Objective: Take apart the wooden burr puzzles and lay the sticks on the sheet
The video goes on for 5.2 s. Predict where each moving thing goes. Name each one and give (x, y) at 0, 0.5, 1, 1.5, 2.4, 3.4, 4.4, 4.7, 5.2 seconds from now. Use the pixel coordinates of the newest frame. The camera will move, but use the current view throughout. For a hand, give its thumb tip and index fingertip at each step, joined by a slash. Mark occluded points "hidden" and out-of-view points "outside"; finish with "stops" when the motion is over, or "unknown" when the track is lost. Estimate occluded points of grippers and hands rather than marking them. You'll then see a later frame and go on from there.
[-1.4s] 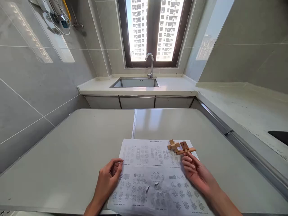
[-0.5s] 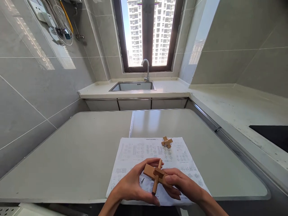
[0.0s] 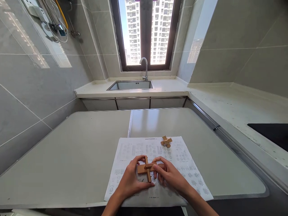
reddish-brown flat-slat wooden burr puzzle: (147, 168) (146, 169) (145, 167) (138, 164) (143, 175) (155, 167) (154, 160) (151, 165) (152, 167)
left hand: (153, 186)/(147, 157) (153, 188)/(146, 159) (150, 189)/(144, 160) (141, 175)/(138, 159) (141, 184)/(145, 168) (149, 164)/(157, 172) (142, 165)/(140, 170) (145, 170)/(143, 175) (157, 180)/(150, 158)
right hand: (154, 163)/(152, 165) (154, 164)/(152, 166) (155, 162)/(151, 162) (161, 158)/(160, 160) (144, 193)/(139, 175) (150, 174)/(148, 167) (167, 159)/(165, 155) (163, 169)/(160, 162) (162, 172)/(159, 162)

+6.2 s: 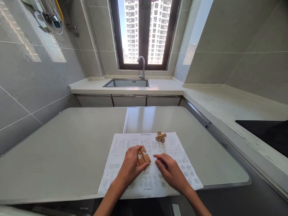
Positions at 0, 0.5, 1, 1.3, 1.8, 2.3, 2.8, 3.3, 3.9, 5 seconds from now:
reddish-brown flat-slat wooden burr puzzle: (143, 156) (122, 141) (117, 141) (117, 145) stops
tan square-stick wooden burr puzzle: (161, 137) (161, 137) (161, 137) (161, 137) (154, 142) (136, 164) (136, 166) stops
left hand: (147, 163)/(143, 147) (127, 144)/(121, 136) (131, 149)/(129, 141) (140, 166)/(141, 168) (139, 167)/(139, 169) (136, 172)/(136, 158) (141, 178)/(139, 161) (142, 178)/(139, 164) (143, 180)/(140, 168) (143, 179)/(140, 163)
right hand: (158, 161)/(153, 157) (157, 160)/(153, 159) (157, 161)/(153, 160) (160, 150)/(159, 145) (155, 142)/(155, 144) (140, 168)/(139, 163) (142, 171)/(141, 168) (142, 172)/(139, 167) (143, 171)/(141, 166) (144, 166)/(141, 164)

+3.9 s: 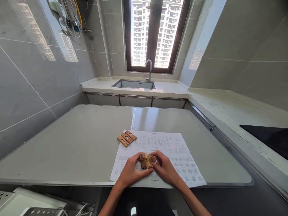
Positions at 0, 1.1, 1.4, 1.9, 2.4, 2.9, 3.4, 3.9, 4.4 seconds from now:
tan square-stick wooden burr puzzle: (147, 160) (146, 159) (146, 156) (145, 154) (144, 154) (145, 156) (146, 159) (147, 159) (147, 152)
left hand: (153, 169)/(149, 159) (152, 169)/(149, 156) (150, 163)/(146, 154) (149, 162)/(144, 152) (149, 162)/(146, 152) (150, 166)/(146, 152) (152, 170)/(149, 154) (152, 170)/(149, 155) (144, 159)/(139, 149)
right hand: (151, 163)/(150, 158) (154, 157)/(150, 157) (155, 155)/(152, 154) (157, 152)/(156, 150) (154, 155)/(153, 152) (154, 158)/(151, 153) (152, 161)/(149, 159) (152, 161)/(150, 160) (159, 150)/(159, 150)

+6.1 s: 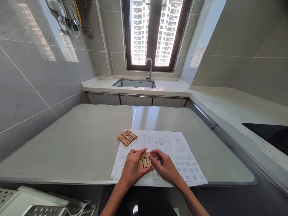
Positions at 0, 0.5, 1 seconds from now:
tan square-stick wooden burr puzzle: (146, 160) (119, 150) (121, 145)
left hand: (152, 170)/(147, 149) (125, 150)/(118, 141) (128, 146)/(119, 140)

